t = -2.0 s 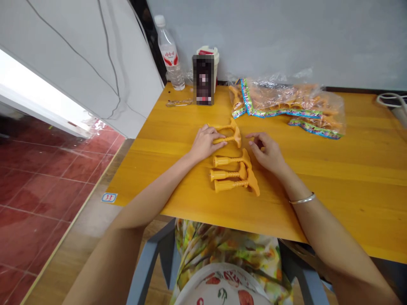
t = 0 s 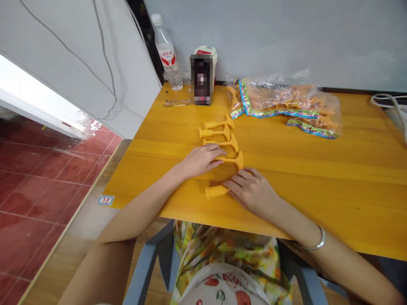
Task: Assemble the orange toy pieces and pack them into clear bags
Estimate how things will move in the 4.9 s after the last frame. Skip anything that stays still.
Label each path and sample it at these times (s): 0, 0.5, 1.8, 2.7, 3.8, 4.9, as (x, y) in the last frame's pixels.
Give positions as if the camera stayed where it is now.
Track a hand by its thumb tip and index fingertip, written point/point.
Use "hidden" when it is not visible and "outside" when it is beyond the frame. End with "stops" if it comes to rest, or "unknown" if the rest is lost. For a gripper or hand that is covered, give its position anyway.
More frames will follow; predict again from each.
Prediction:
orange toy hammer: (226, 190) (222, 175) (222, 180) (222, 180) (231, 191) (201, 215)
clear plastic bag with colorful header: (278, 96) (278, 96) (275, 96) (168, 170) (160, 173) (159, 201)
left hand: (222, 161)/(226, 156) (205, 133)/(208, 131) (203, 128)/(203, 120) (117, 180)/(90, 168) (192, 175)/(194, 167) (185, 192)/(194, 170)
right hand: (229, 186)/(227, 185) (222, 178)/(222, 173) (336, 73)/(333, 84) (238, 204)/(235, 192) (245, 207)/(240, 202) (230, 198)/(225, 197)

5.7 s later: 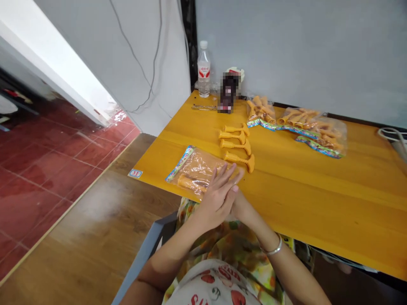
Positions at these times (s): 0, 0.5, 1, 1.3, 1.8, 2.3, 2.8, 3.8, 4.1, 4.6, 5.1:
orange toy hammer: (194, 186) (216, 193) stops
orange toy hammer: (239, 159) (239, 159) (241, 159) (264, 170) (249, 186) (215, 181) stops
orange toy hammer: (235, 145) (235, 145) (235, 145) (235, 145) (235, 145) (235, 145) (235, 145) (245, 146) (248, 150) (291, 159) (281, 193)
clear plastic bag with colorful header: (201, 173) (212, 180) (204, 176) (205, 179) (215, 181) (218, 180) (215, 181) stops
left hand: (235, 188)/(246, 171) (202, 159)/(204, 145) (244, 187)/(254, 192) (241, 178)/(239, 183) (247, 174)/(247, 181) (252, 177)/(254, 185) (213, 146)/(216, 144) (241, 149)/(243, 143) (246, 153)/(243, 146) (247, 150)/(254, 134) (249, 177)/(253, 183)
right hand: (215, 191)/(206, 178) (242, 183)/(235, 178) (252, 172)/(247, 160) (266, 186)/(262, 183) (261, 185)/(253, 187) (226, 178)/(222, 177) (258, 164)/(252, 160) (255, 155)/(254, 147) (259, 148)/(257, 164) (309, 166)/(295, 176) (296, 202)/(289, 213)

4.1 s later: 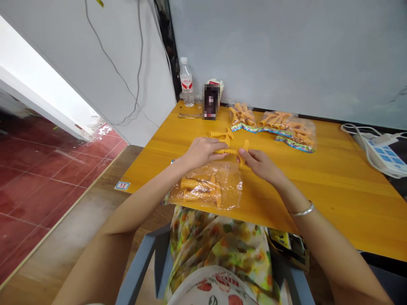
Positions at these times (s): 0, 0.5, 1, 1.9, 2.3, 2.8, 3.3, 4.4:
orange toy hammer: (231, 152) (268, 156) (265, 188) (207, 172) (199, 167) stops
orange toy hammer: (221, 140) (221, 140) (221, 140) (221, 140) (221, 140) (254, 153) (237, 183) (195, 177)
clear plastic bag with colorful header: (203, 185) (203, 185) (204, 186) (207, 181) (207, 181) (207, 182) (209, 185) (194, 182)
left hand: (228, 154)/(226, 149) (226, 151)/(232, 136) (234, 177)/(238, 181) (242, 175)/(247, 178) (197, 152)/(200, 149) (189, 162)/(193, 159) (192, 161)/(194, 158) (190, 159)/(192, 154)
right hand: (238, 149)/(239, 164) (281, 160)/(273, 170) (277, 194)/(273, 205) (215, 172)/(215, 178) (238, 145)/(235, 143) (258, 159)/(256, 156) (245, 186)/(238, 182) (205, 181)/(195, 169)

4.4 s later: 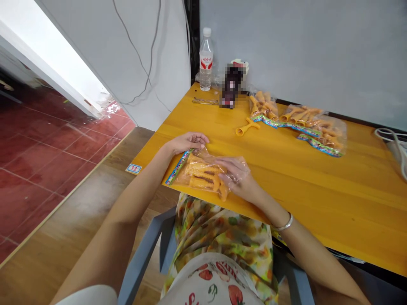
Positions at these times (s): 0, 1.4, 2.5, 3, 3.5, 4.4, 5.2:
orange toy hammer: (246, 127) (246, 127) (252, 133) (271, 159) (271, 161) (315, 174) (279, 187)
clear plastic bag with colorful header: (207, 174) (218, 175) stops
left hand: (205, 149)/(207, 144) (206, 147)/(207, 142) (193, 125)/(187, 124) (190, 121)/(184, 122) (186, 121)/(181, 121) unknown
right hand: (222, 175)/(213, 162) (240, 178)/(234, 165) (242, 141)/(241, 137) (267, 168)/(265, 158) (267, 166)/(261, 158) (299, 179)/(302, 166) (279, 199)/(286, 175)

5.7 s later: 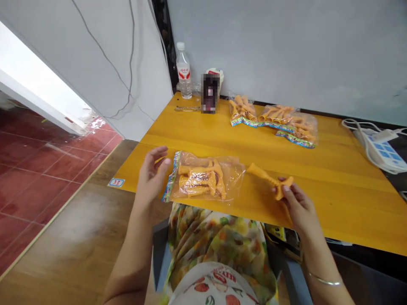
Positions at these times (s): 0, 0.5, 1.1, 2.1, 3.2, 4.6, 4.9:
orange toy hammer: (270, 179) (223, 168) (217, 163) (211, 163) (219, 165) (206, 165) (203, 163)
left hand: (171, 161)/(168, 152) (173, 159)/(171, 154) (172, 160)/(171, 154) (188, 156)/(185, 157) (203, 165)/(205, 163) (217, 155)/(214, 154) (215, 152)/(213, 151)
right hand: (283, 187)/(278, 181) (238, 169)/(236, 173) (229, 162)/(230, 170) (226, 163)/(222, 170) (232, 160)/(230, 161) (225, 159)/(225, 165) (222, 159)/(221, 161)

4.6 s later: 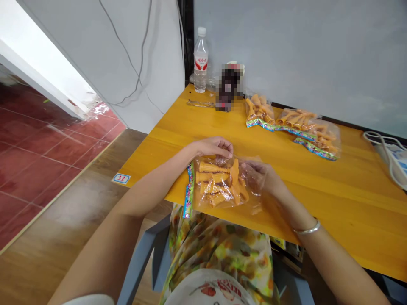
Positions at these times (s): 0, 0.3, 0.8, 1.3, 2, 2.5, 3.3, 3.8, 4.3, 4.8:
clear plastic bag with colorful header: (221, 185) (221, 183) (224, 181) (219, 184) (266, 157) (254, 165) (256, 163) (259, 164) (275, 184) (355, 182)
left hand: (234, 160)/(230, 158) (232, 157)/(229, 155) (231, 150)/(231, 149) (233, 171)/(240, 162) (242, 150)/(247, 144) (223, 178)/(243, 172) (241, 167)/(230, 174) (242, 181)/(255, 181) (255, 191)/(268, 178) (265, 158)/(262, 148)
right hand: (242, 165)/(240, 171) (239, 165)/(235, 167) (277, 185)/(266, 192) (246, 197)/(246, 206) (287, 168)/(287, 166) (274, 197)/(270, 188) (274, 187)/(278, 199) (270, 180)/(274, 191) (271, 214)/(279, 184) (380, 177)/(363, 180)

